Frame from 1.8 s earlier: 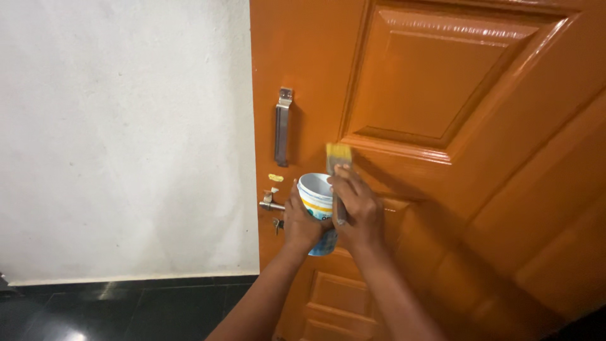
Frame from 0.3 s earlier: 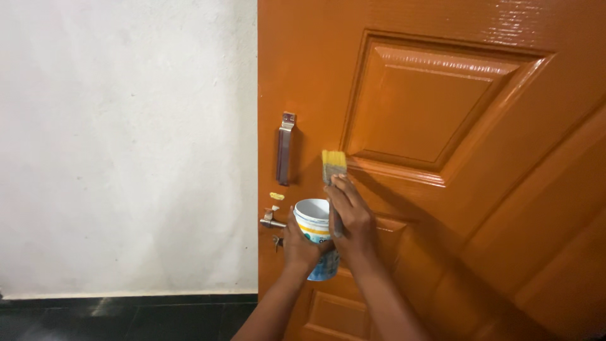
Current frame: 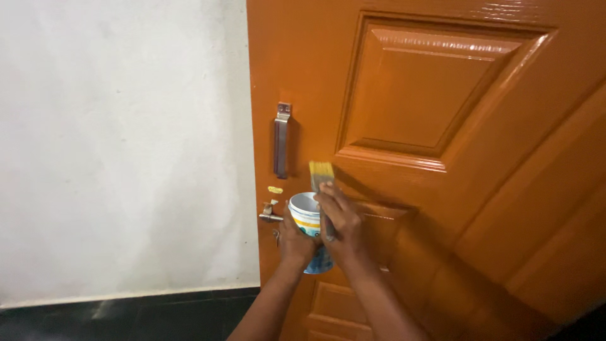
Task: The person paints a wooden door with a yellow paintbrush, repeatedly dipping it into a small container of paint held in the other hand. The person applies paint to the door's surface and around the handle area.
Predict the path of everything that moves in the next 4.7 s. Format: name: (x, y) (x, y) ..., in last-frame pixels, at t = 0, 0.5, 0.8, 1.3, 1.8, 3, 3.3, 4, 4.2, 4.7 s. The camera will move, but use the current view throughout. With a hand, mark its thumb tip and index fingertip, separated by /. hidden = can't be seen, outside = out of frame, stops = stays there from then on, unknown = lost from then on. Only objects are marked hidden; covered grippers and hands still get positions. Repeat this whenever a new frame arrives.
yellow-bristled paintbrush: (324, 195) (312, 201) (311, 192) (306, 182) (300, 179) (291, 187) (296, 187) (301, 189) (300, 201) (307, 199)
small white and blue paint container: (311, 231) (301, 233) (300, 235) (295, 230) (290, 228) (286, 236) (288, 239) (289, 234) (288, 231) (292, 237)
left hand: (328, 236)/(284, 202) (321, 236)/(280, 202) (318, 241)/(277, 203) (312, 236)/(272, 199) (308, 236)/(267, 197) (301, 245)/(262, 206) (304, 249)/(262, 208) (302, 244)/(263, 203) (302, 241)/(263, 200) (308, 249)/(269, 204)
right hand: (325, 207)/(319, 194) (311, 209)/(305, 198) (310, 206)/(306, 194) (305, 196)/(299, 185) (301, 194)/(294, 184) (290, 202)/(285, 191) (295, 199)/(290, 188) (301, 202)/(296, 191) (300, 214)/(294, 201) (305, 210)/(300, 198)

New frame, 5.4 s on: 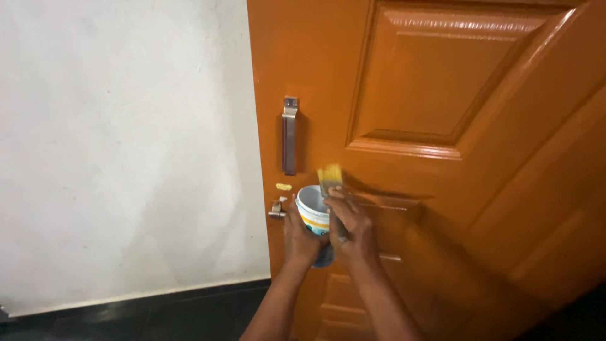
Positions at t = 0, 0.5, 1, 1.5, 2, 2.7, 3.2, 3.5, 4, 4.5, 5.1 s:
yellow-bristled paintbrush: (334, 197) (328, 199) (325, 194) (315, 190) (310, 183) (282, 175) (274, 190) (276, 177) (284, 181) (279, 192) (279, 207)
small white and blue paint container: (315, 224) (311, 222) (308, 224) (304, 221) (296, 219) (276, 221) (274, 225) (275, 224) (279, 226) (277, 225) (274, 228)
left hand: (336, 230)/(292, 193) (328, 227)/(288, 193) (326, 231)/(280, 195) (323, 223)/(276, 192) (317, 227)/(267, 194) (298, 232)/(248, 194) (294, 236)/(249, 198) (296, 234)/(250, 198) (302, 233)/(256, 196) (288, 221)/(256, 198) (286, 224)/(253, 201)
right hand: (334, 210)/(328, 197) (328, 207)/(322, 199) (325, 209)/(316, 195) (314, 200)/(305, 192) (312, 193)/(304, 184) (286, 190)/(276, 176) (274, 201)/(267, 190) (276, 193)/(269, 180) (282, 192)/(278, 180) (277, 206)/(273, 195) (278, 224)/(274, 209)

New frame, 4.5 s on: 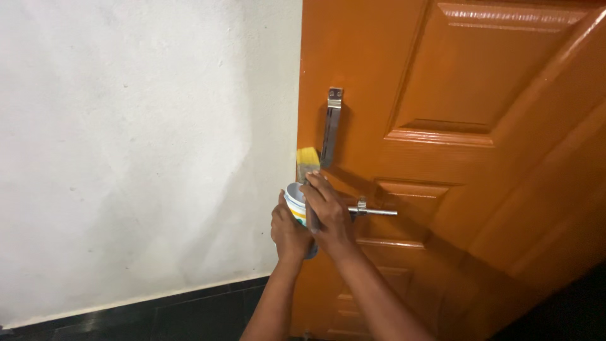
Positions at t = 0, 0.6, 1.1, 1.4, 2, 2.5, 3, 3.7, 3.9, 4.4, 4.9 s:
yellow-bristled paintbrush: (311, 184) (309, 199) (305, 206) (302, 201) (296, 204) (302, 203) (309, 200) (321, 207) (321, 196) (330, 200) (334, 199)
small white and blue paint container: (301, 218) (297, 221) (291, 231) (289, 233) (287, 236) (291, 234) (296, 235) (303, 224) (303, 227) (307, 228) (311, 228)
left hand: (312, 214)/(279, 192) (309, 217)/(276, 195) (305, 235)/(266, 204) (306, 241)/(266, 206) (300, 243)/(267, 210) (308, 242)/(268, 207) (312, 247)/(272, 208) (320, 234)/(278, 197) (322, 234)/(278, 201) (323, 236)/(280, 204) (327, 238)/(286, 205)
right hand: (308, 198)/(305, 186) (308, 216)/(304, 201) (304, 235)/(299, 209) (300, 213)/(296, 201) (291, 218)/(290, 204) (302, 220)/(298, 205) (308, 216)/(304, 202) (319, 224)/(314, 210) (321, 214)/(317, 200) (330, 213)/(325, 202) (333, 215)/(330, 202)

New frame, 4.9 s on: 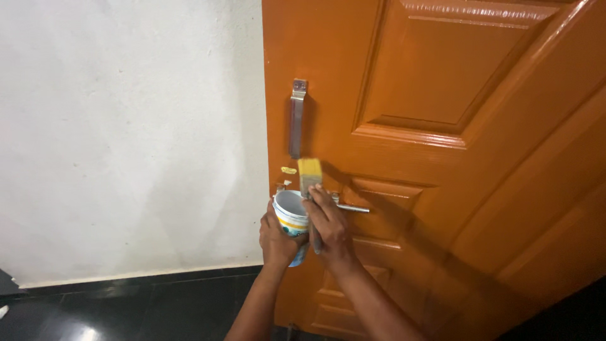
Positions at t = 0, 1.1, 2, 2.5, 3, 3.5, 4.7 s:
yellow-bristled paintbrush: (312, 198) (320, 196) (328, 207) (327, 210) (326, 207) (329, 205) (321, 190)
small white and blue paint container: (293, 225) (298, 227) (305, 226) (308, 222) (309, 223) (309, 224) (304, 225)
left hand: (309, 237)/(269, 201) (317, 234)/(275, 201) (320, 234)/(281, 198) (324, 228)/(286, 195) (323, 227)/(285, 192) (326, 229)/(284, 191) (320, 234)/(280, 191)
right hand: (310, 214)/(307, 201) (315, 215)/(316, 199) (322, 223)/(321, 203) (323, 221)/(320, 206) (323, 223)/(319, 207) (327, 219)/(321, 203) (321, 201)/(315, 188)

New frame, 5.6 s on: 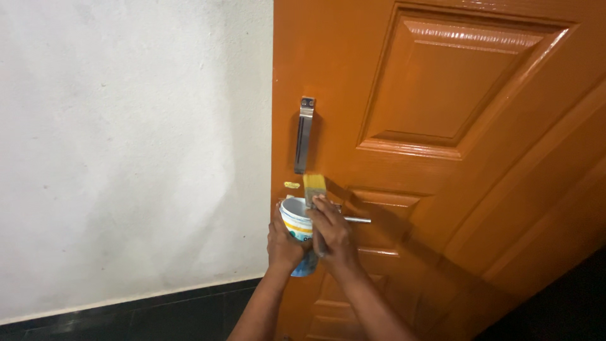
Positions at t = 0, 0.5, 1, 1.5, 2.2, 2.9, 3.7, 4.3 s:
yellow-bristled paintbrush: (317, 210) (317, 218) (312, 215) (310, 206) (302, 217) (298, 199) (294, 218) (308, 215)
small white and blue paint container: (299, 235) (295, 238) (292, 243) (291, 238) (286, 237) (285, 236) (285, 237) (289, 240)
left hand: (317, 240)/(276, 202) (312, 243)/(273, 206) (310, 250)/(267, 212) (309, 246)/(265, 210) (303, 242)/(261, 208) (304, 246)/(260, 208) (294, 232)/(262, 209) (305, 249)/(265, 211)
right hand: (314, 220)/(308, 208) (316, 228)/(309, 216) (311, 227)/(305, 216) (311, 219)/(305, 209) (300, 223)/(295, 214) (299, 212)/(292, 202) (293, 232)/(286, 215) (308, 230)/(303, 215)

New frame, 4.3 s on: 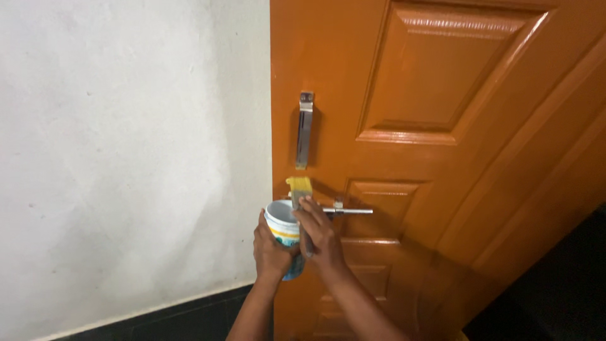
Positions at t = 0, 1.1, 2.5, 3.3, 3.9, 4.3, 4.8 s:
yellow-bristled paintbrush: (303, 211) (323, 210) (343, 209) (362, 192) (369, 191) (380, 175) (378, 181)
small white and blue paint container: (286, 238) (305, 235) (317, 232) (331, 236) (340, 228) stops
left hand: (303, 246)/(260, 211) (324, 243)/(280, 206) (335, 240)/(289, 203) (347, 241)/(301, 208) (357, 236)/(310, 202) (363, 235)/(315, 200) (362, 236)/(315, 202)
right hand: (305, 227)/(298, 212) (321, 221)/(317, 208) (338, 224)/(335, 210) (361, 209)/(356, 196) (366, 202)/(360, 191) (381, 188)/(375, 179) (378, 198)/(372, 183)

